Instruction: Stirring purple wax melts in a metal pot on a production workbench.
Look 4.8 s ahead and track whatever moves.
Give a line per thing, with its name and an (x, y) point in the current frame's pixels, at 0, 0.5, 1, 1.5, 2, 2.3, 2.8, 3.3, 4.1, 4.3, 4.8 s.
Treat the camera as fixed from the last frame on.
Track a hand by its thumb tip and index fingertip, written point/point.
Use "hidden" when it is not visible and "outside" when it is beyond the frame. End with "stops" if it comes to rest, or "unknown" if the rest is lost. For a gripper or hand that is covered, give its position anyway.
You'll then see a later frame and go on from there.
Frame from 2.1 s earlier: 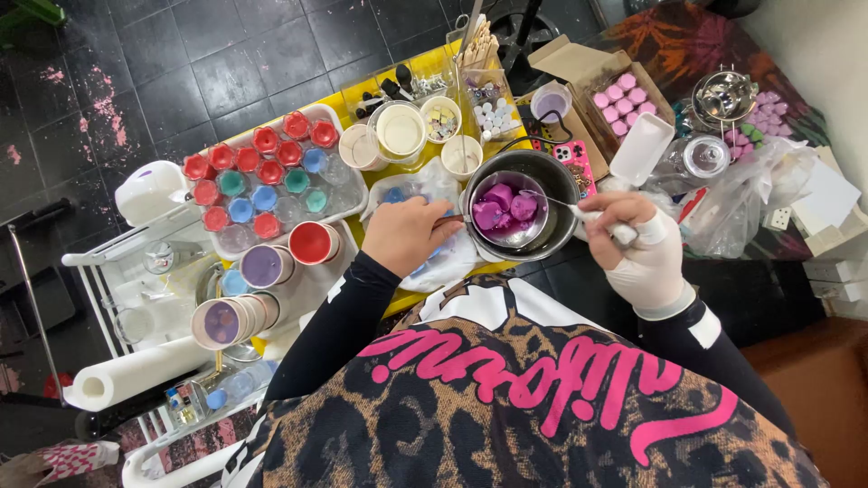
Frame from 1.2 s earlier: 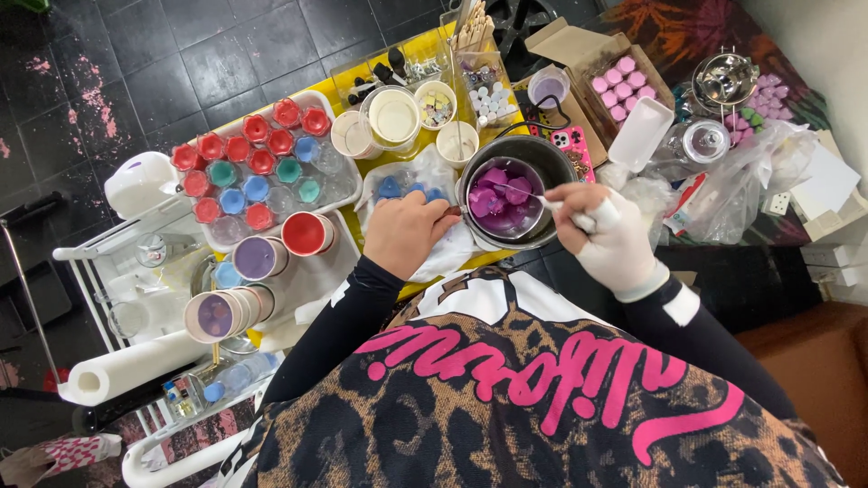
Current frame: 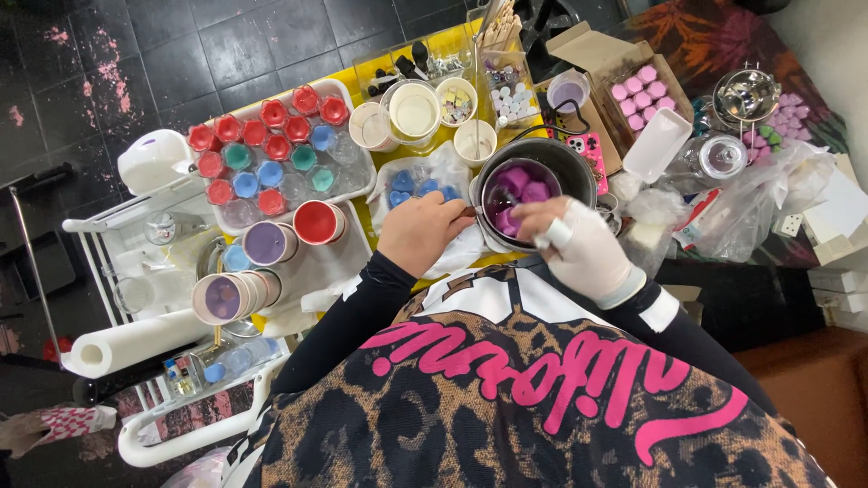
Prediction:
metal spoon with white wrapped handle: (529, 229) (529, 243) (556, 225) (552, 211) (527, 217) (556, 218) stops
left hand: (472, 222)/(459, 216) (472, 222)/(462, 216) (474, 222)/(461, 218) (472, 222)/(457, 217) (471, 221)/(455, 216) (471, 219)/(454, 215) (466, 216)/(469, 194) (458, 214)/(466, 203) (447, 214)/(470, 202) (455, 209)/(468, 196) (487, 205)/(487, 193)
right hand: (539, 238)/(527, 233) (518, 253)/(529, 239) (551, 228)/(555, 218) (543, 210)/(552, 203) (530, 228)/(525, 222) (552, 222)/(561, 214) (556, 223)/(560, 217) stops

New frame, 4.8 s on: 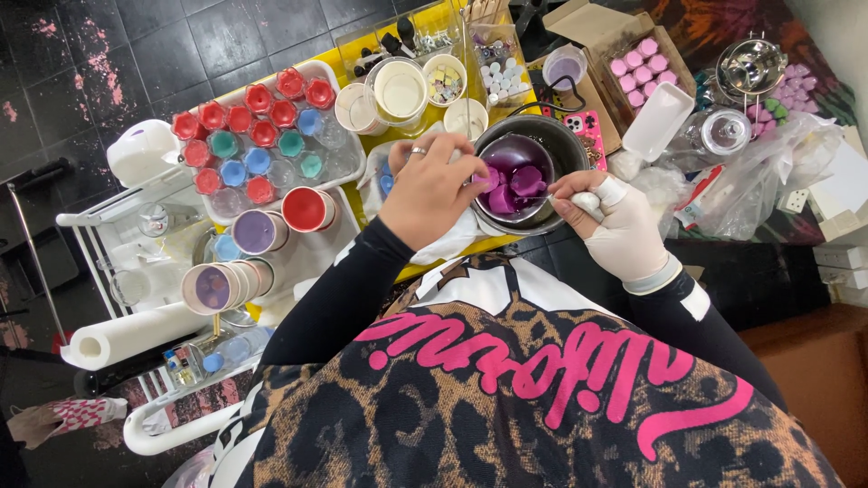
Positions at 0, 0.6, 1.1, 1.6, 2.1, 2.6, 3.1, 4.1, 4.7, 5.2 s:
metal spoon with white wrapped handle: (556, 198) (563, 197) (559, 191) (548, 201) (518, 192) (549, 204) (537, 169) (526, 214) (533, 213) (550, 204)
left hand: (484, 191)/(482, 179) (497, 193)/(506, 183) (439, 162)/(447, 166) (458, 198)/(440, 189) (459, 198)/(447, 197) (459, 197)/(450, 195) (462, 199)/(452, 197) stops
right hand: (558, 204)/(562, 196) (566, 200)/(569, 194) (563, 204)/(571, 195) (546, 203)/(555, 194) (518, 206)/(523, 196) (545, 213)/(566, 195) (531, 183)/(545, 159) (533, 226)/(531, 219) (528, 224)/(538, 218) (545, 211)/(555, 206)

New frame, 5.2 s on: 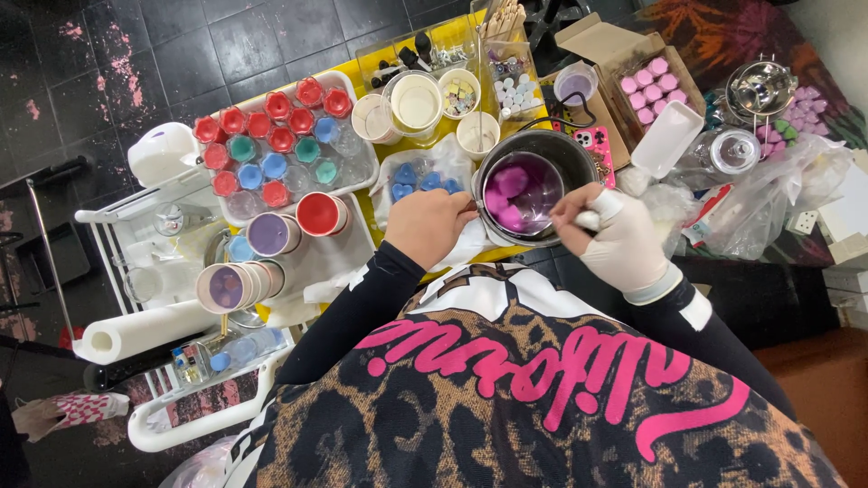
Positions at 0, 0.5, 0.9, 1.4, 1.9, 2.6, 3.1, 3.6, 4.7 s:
metal spoon with white wrapped handle: (562, 217) (567, 204) (533, 202) (546, 217) (557, 193) (571, 220) (567, 223) (570, 213) (571, 196)
right hand: (557, 223)/(567, 219) (566, 202)/(578, 197) (534, 216)/(544, 211) (546, 222)/(561, 219) (555, 197)/(574, 196) (570, 222)/(591, 222) (570, 244)/(579, 236) (567, 207)/(589, 208) (572, 199)/(588, 192)

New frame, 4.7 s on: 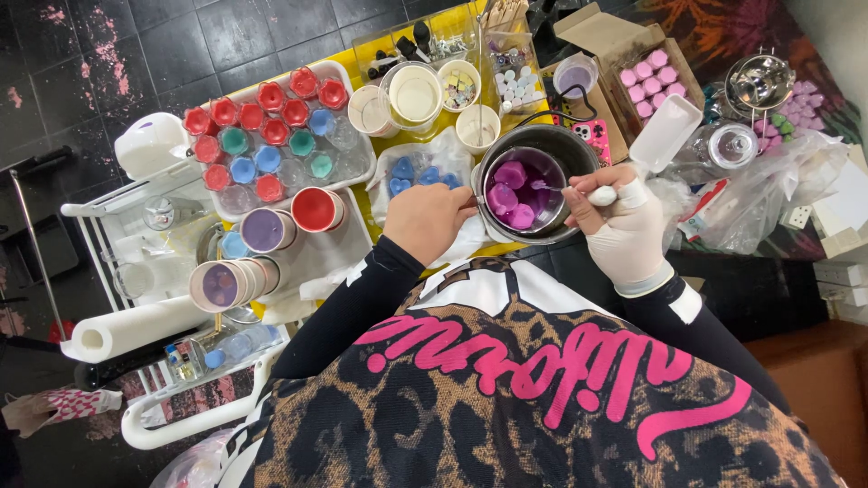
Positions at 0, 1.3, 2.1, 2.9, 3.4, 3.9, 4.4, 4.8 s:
metal spoon with white wrapped handle: (570, 191) (579, 183) (559, 199) (568, 191) (565, 189) (551, 192) (579, 190) (558, 192)
right hand: (571, 195)/(587, 188) (590, 183)/(611, 175) (554, 207)/(558, 197) (570, 193)/(579, 186) (577, 186)/(586, 180) (563, 185)/(576, 178) (596, 187)/(609, 183) (567, 198)/(576, 191)

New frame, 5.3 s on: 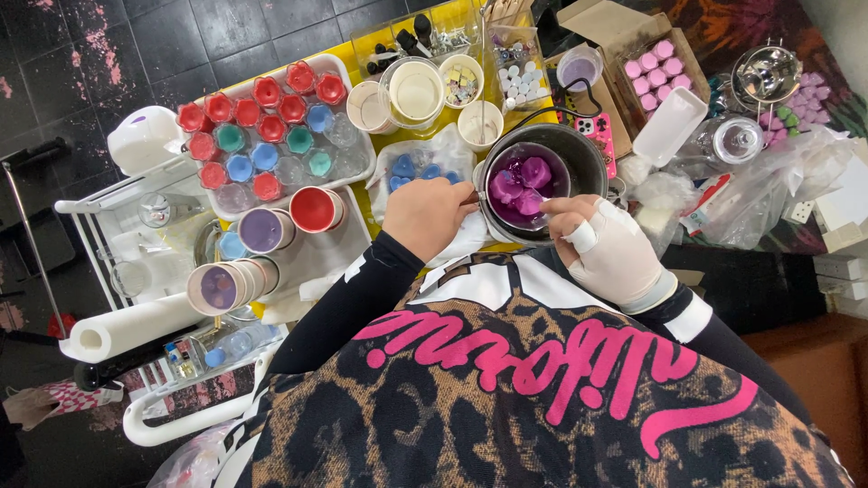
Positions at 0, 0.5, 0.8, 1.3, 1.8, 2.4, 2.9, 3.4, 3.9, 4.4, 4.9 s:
metal spoon with white wrapped handle: (548, 205) (552, 199) (560, 206) (564, 199) (562, 200) (586, 205) (588, 196) (587, 183) (589, 210) (569, 225) (554, 201)
right hand: (554, 235)/(557, 227) (555, 248)/(545, 234) (562, 247)/(556, 236) (570, 221)/(588, 220) (578, 199)/(591, 196) (599, 204)/(605, 198) (620, 182)/(636, 176) (609, 185)/(623, 183) (605, 207)/(622, 205) (576, 237)/(584, 222) (551, 205)/(558, 194)

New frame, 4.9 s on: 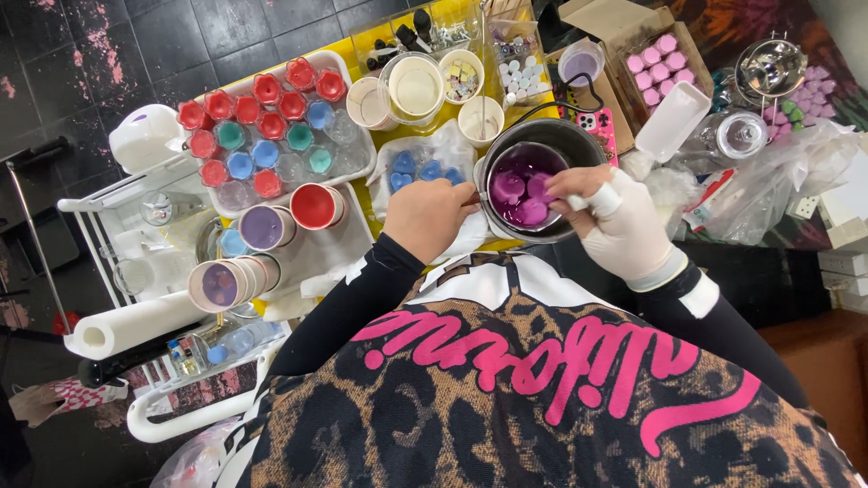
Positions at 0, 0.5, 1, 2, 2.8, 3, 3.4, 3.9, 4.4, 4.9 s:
metal spoon with white wrapped handle: (556, 198) (564, 180) (571, 177) (559, 210) (582, 165) (585, 175) (602, 187) (562, 214) (567, 204) (548, 206)
right hand: (553, 203)/(560, 191) (573, 186)/(583, 178) (599, 163)/(604, 156) (562, 240)/(570, 234) (608, 155)/(619, 144) (612, 168)/(623, 158) (627, 191)/(641, 181) (563, 216)/(568, 206) (563, 204)/(573, 198) (552, 219)/(550, 207)

